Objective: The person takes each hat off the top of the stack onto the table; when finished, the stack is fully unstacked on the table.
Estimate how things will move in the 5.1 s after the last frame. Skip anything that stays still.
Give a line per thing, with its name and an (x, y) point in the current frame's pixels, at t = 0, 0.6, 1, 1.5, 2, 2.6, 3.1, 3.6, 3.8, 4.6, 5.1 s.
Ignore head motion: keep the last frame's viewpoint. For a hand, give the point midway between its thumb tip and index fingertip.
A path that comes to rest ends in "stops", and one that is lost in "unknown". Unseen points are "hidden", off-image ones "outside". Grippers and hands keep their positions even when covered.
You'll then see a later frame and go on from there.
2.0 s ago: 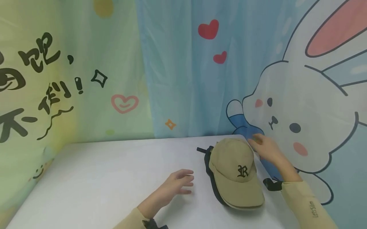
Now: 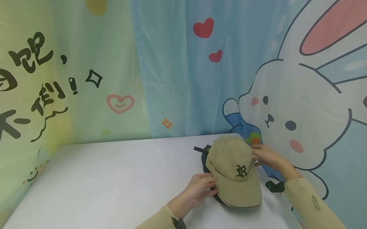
khaki cap with black letter R: (234, 170) (234, 167) (234, 166) (223, 161) (202, 156) (174, 160) (151, 167) (125, 181) (117, 185) (110, 191) (108, 193)
left hand: (220, 175) (219, 174) (218, 173) (207, 167) (185, 162) (157, 164) (134, 171) (107, 185) (100, 191) (93, 199) (92, 204)
right hand: (248, 148) (249, 144) (248, 140) (240, 135) (221, 131) (196, 135) (174, 140) (149, 152) (142, 156) (137, 166) (135, 170)

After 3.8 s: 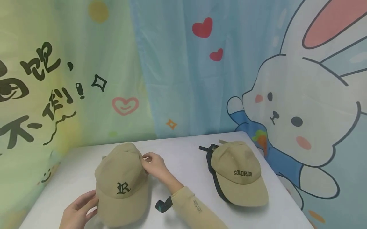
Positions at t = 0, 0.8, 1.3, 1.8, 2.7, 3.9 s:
khaki cap with black letter R: (122, 184) (116, 191) (115, 192) stops
left hand: (107, 190) (101, 198) (101, 203) (99, 205) (98, 205) (101, 206)
right hand: (147, 156) (142, 166) (141, 170) (141, 172) stops

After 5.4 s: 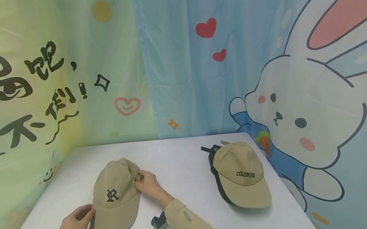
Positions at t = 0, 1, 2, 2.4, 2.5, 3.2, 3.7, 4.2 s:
left hand: (102, 205) (101, 204) (99, 193) (106, 188) (108, 187) (124, 178) (137, 174) (151, 169)
right hand: (143, 176) (144, 175) (145, 169) (146, 167) (147, 166) (157, 158) (168, 152) (197, 136)

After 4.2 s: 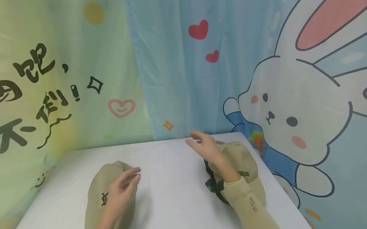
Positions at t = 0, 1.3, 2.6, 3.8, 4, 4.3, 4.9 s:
left hand: (146, 170) (197, 180) (217, 186) (225, 186) stops
right hand: (192, 137) (245, 135) (241, 143) (242, 147) stops

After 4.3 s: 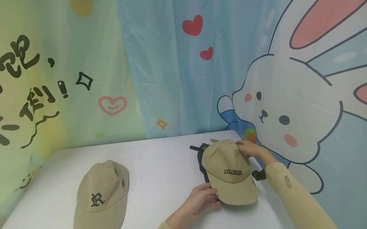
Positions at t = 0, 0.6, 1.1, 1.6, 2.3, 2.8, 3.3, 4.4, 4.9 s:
khaki cap with COLORADO lettering: (229, 170) (229, 171) (229, 171) (229, 170) (229, 168) (226, 165) (220, 162) (199, 159) (188, 161)
left hand: (221, 185) (218, 184) (218, 184) (219, 183) (218, 180) (215, 177) (209, 174) (186, 171) (175, 173)
right hand: (236, 145) (237, 145) (238, 144) (239, 143) (240, 139) (238, 134) (233, 132) (213, 129) (202, 131)

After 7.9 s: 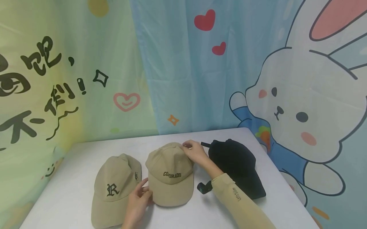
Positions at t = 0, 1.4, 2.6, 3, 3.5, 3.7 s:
khaki cap with COLORADO lettering: (170, 174) (164, 177) (162, 179) stops
left hand: (155, 183) (149, 185) stops
right hand: (187, 144) (179, 148) (176, 149) stops

